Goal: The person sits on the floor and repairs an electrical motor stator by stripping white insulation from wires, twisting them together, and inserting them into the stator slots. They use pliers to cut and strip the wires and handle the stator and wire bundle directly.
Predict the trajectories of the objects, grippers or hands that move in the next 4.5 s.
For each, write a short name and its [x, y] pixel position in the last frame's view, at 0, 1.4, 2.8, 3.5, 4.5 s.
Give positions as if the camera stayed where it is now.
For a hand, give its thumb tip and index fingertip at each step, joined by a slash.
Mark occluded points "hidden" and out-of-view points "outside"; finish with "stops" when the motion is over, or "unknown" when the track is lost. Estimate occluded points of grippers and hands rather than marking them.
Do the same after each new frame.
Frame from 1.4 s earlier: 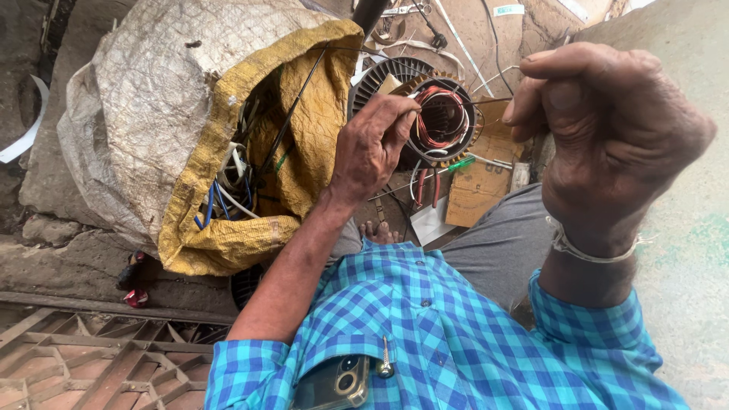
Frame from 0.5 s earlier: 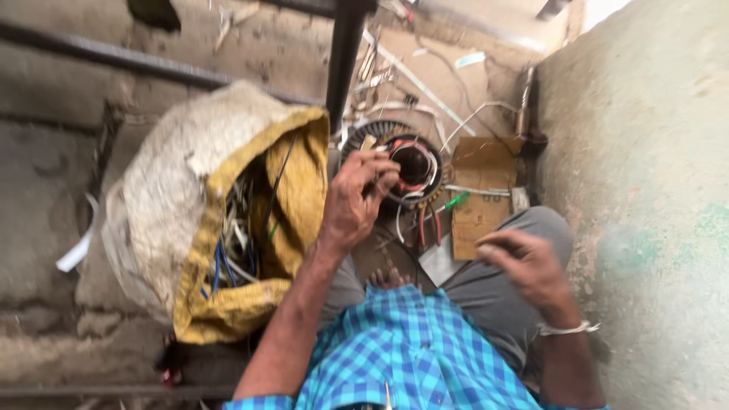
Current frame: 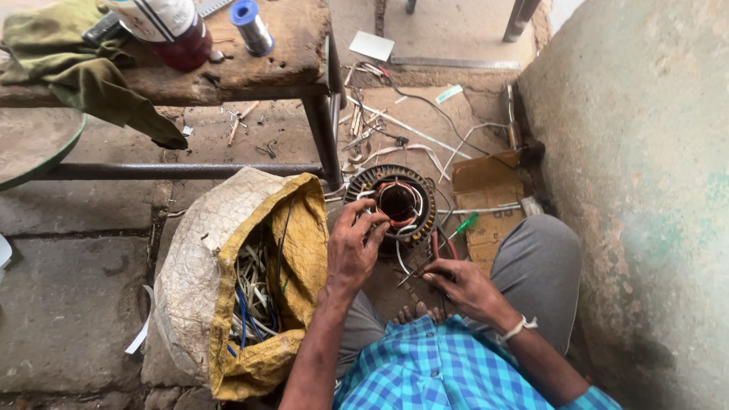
thin copper wire: [404, 253] [386, 241] [386, 241] [384, 242] hidden
left hand: [388, 229]/[385, 220] [374, 259]/[375, 246] [386, 267]/[375, 258] [385, 266]/[372, 255] [380, 285]/[379, 286]
right hand: [427, 280]/[425, 275] [392, 228]/[397, 227] [389, 224]/[394, 224] [389, 228]/[395, 227] [369, 236]/[370, 232]

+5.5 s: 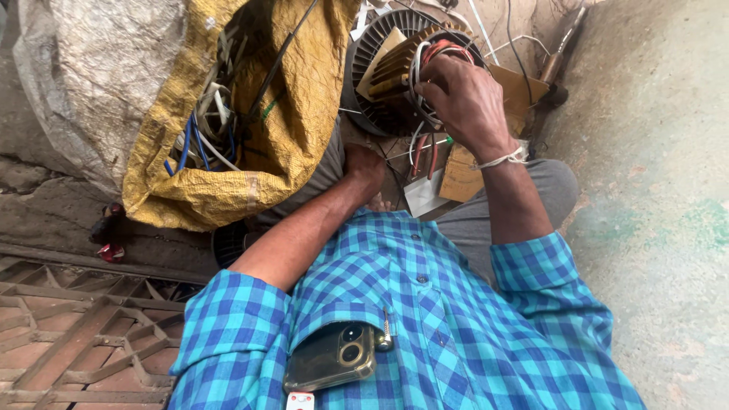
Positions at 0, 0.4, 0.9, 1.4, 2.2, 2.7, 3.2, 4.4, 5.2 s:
left hand: [374, 176]/[369, 167] [373, 185]/[366, 171] [371, 193]/[365, 174] [394, 172]/[385, 151] [404, 132]/[401, 127] [395, 142]/[394, 135] [400, 175]/[399, 167] [446, 143]/[440, 152] [426, 144]/[417, 139]
right hand: [420, 87]/[429, 80] [433, 85]/[437, 79] [439, 57]/[440, 53] [465, 50]/[461, 46] [447, 63]/[441, 56] [425, 71]/[425, 58] [418, 159]/[414, 161] [425, 190]/[422, 186] [407, 169]/[393, 163]

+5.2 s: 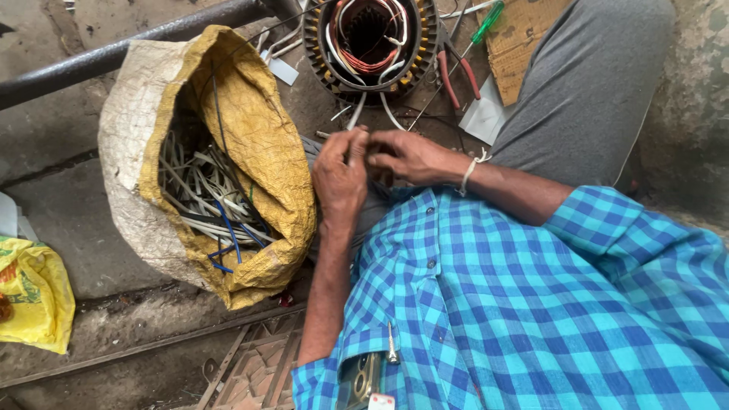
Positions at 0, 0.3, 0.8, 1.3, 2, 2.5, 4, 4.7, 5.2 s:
thin copper wire: hidden [367, 132] [433, 91] hidden hidden hidden hidden hidden hidden
white and yellow woven sack of wire scraps: [207, 165] [207, 165] [207, 165] [207, 165] [207, 165] [184, 150] [193, 191] [194, 165] [194, 165]
left hand: [364, 135]/[361, 130] [364, 142]/[360, 140] [355, 143]/[341, 116] [340, 131]/[339, 119] [339, 138]/[326, 122] [272, 131]/[263, 116] [166, 184]/[158, 175] [306, 41]/[290, 32] [290, 26]/[284, 31]
right hand: [374, 163]/[368, 159] [415, 176]/[415, 169] [508, 50]/[501, 43] [493, 31]/[491, 31] [472, 30]/[468, 39] [492, 34]/[480, 40] [469, 27]/[467, 23] [461, 32]/[459, 24] [469, 20]/[465, 13]

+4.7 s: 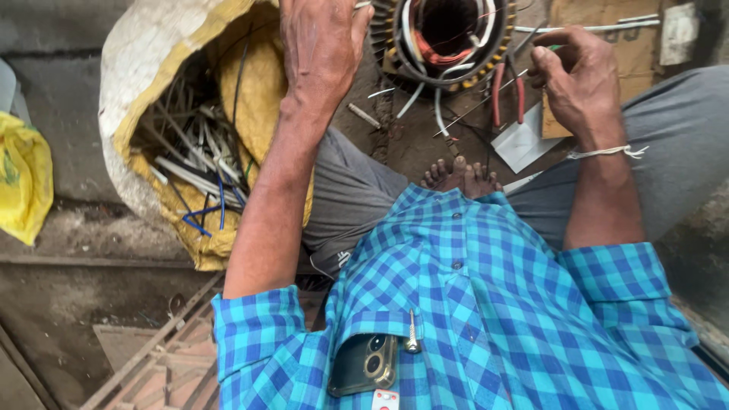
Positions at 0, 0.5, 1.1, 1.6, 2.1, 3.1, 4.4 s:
thin copper wire: hidden hidden hidden [563, 132] [536, 153] [436, 109] [428, 107]
left hand: [373, 10]/outside outside [558, 24]/[531, 40] [477, 171]/[475, 167] [440, 180]/[435, 174] [427, 27]/[420, 25] [419, 95]/[423, 74]
right hand: [539, 52]/[539, 43] [555, 42]/[552, 32] [651, 18]/[598, 65] [718, 90]/[692, 96] [728, 112]/[716, 112] [468, 125]/[464, 112] [448, 100]/[452, 76]

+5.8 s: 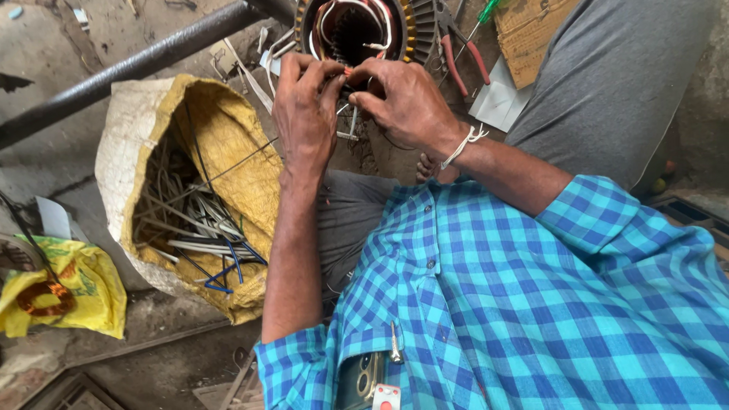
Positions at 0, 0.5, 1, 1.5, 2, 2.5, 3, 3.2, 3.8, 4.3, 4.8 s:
thin copper wire: [347, 97] [357, 125] [360, 126] [379, 156] [385, 160] hidden hidden hidden hidden hidden hidden
dark metal scissors: hidden hidden hidden hidden hidden hidden hidden hidden outside [489, 3] [413, 158]
left hand: [341, 78]/[338, 69] [343, 77]/[331, 72] [350, 84]/[334, 74] [376, 140]/[373, 130] [379, 161]/[381, 153] [387, 167]/[380, 158] [387, 165]/[382, 156] [391, 168]/[386, 160] [389, 171]/[385, 163] [384, 133]/[379, 128] [351, 118]/[352, 112]
right hand: [352, 99]/[352, 77] [366, 136]/[364, 130] [368, 146]/[361, 147] [380, 154]/[383, 164] [394, 165]/[397, 168] [429, 22]/outside [455, 9]/outside [431, 9]/outside outside [478, 47]/[470, 28] [433, 196]/[405, 165]

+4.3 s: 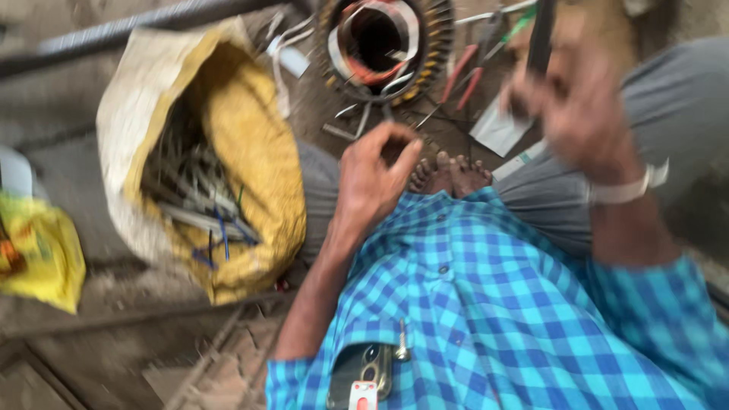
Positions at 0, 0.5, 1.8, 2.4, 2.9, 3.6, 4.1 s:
black insulation sleeve: [216, 129] [216, 129] [216, 129] [232, 121] [316, 165] [313, 163] [296, 167]
dark metal scissors: [539, 51] [431, 176] [473, 151] [462, 137] [393, 117] [394, 127] [374, 124]
left hand: [415, 147]/[410, 141] [388, 127]/[387, 121] [301, 120]/[294, 120] [254, 106]/[252, 102] [312, 169]/[312, 156] [317, 169]/[314, 153] [298, 173]/[292, 154]
right hand: [520, 87]/[516, 68] [444, 215]/[422, 181] [460, 205]/[454, 167] [449, 195]/[444, 158] [331, 161]/[325, 146] [324, 165]/[322, 154] [311, 169]/[307, 155]

